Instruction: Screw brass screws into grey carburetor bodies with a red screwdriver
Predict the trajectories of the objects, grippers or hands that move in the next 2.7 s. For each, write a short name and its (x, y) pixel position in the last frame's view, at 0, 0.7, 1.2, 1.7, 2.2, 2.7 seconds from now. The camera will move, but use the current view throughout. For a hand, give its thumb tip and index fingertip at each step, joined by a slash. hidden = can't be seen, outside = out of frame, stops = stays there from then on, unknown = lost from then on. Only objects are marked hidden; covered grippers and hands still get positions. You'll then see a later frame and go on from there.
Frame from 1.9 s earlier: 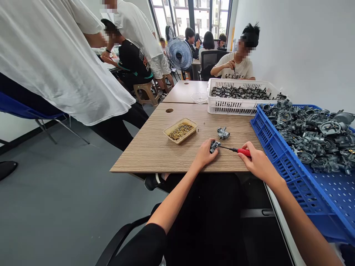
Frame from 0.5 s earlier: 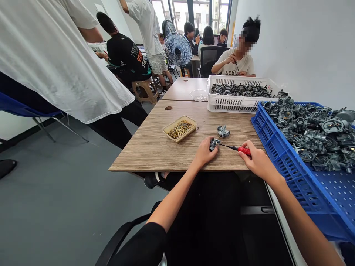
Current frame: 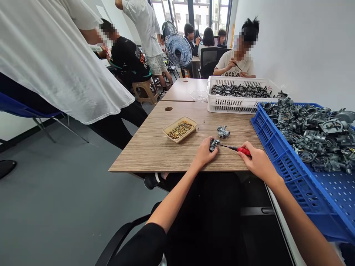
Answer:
red-handled screwdriver: (238, 149) (238, 149) (238, 149) (240, 149) (247, 142) (235, 141)
right hand: (240, 152)/(242, 152) (240, 153)/(241, 149) (240, 151)/(243, 146) (241, 149)/(243, 147) (248, 144)/(248, 141) (229, 153)/(233, 141)

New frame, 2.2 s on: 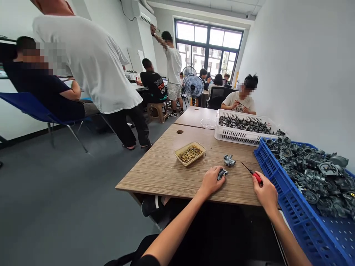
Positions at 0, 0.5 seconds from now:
red-handled screwdriver: (254, 174) (241, 171)
right hand: (254, 176)/(254, 173) (236, 184)/(239, 171)

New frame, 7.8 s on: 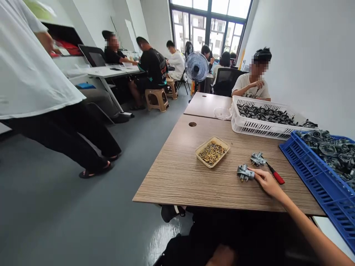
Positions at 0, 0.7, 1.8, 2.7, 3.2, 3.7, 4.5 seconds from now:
right hand: (252, 172)/(246, 169) (269, 191)/(257, 179) (269, 189)/(257, 179) (267, 188)/(257, 180) (268, 190)/(258, 181) (268, 190)/(258, 180) (275, 185)/(266, 175)

